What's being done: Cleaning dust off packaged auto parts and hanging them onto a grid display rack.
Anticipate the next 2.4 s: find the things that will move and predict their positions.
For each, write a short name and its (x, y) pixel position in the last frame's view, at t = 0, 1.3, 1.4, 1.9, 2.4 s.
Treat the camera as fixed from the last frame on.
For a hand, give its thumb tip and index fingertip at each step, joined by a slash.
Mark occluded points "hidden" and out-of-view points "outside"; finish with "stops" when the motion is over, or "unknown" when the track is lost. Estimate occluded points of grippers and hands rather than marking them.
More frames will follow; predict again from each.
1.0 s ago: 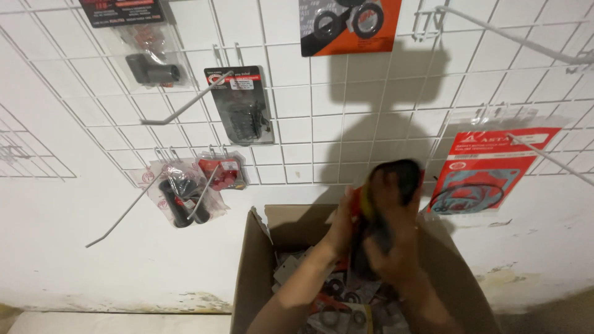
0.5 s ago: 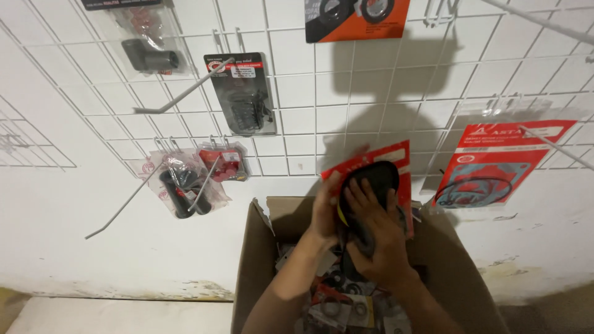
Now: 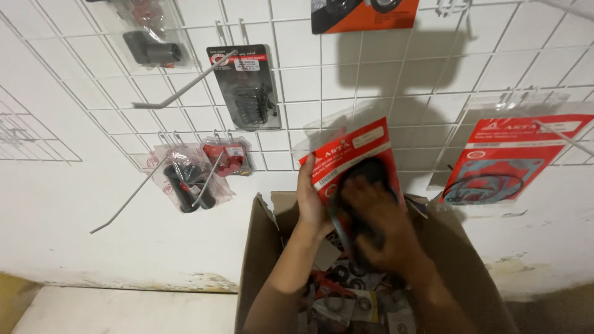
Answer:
red ASTA gasket pack: (357, 181) (360, 184) (362, 186) (398, 184) (348, 151)
dark grey and yellow cleaning cloth: (364, 206) (396, 205) (394, 214) (427, 203) (383, 219)
left hand: (313, 149)/(345, 134) (309, 152)/(343, 134) (310, 155)/(346, 133) (374, 193)/(382, 174) (327, 170)/(349, 155)
right hand: (356, 238)/(343, 193) (386, 198)/(393, 174) (392, 196)/(390, 190) (420, 185)/(445, 173) (381, 214)/(383, 191)

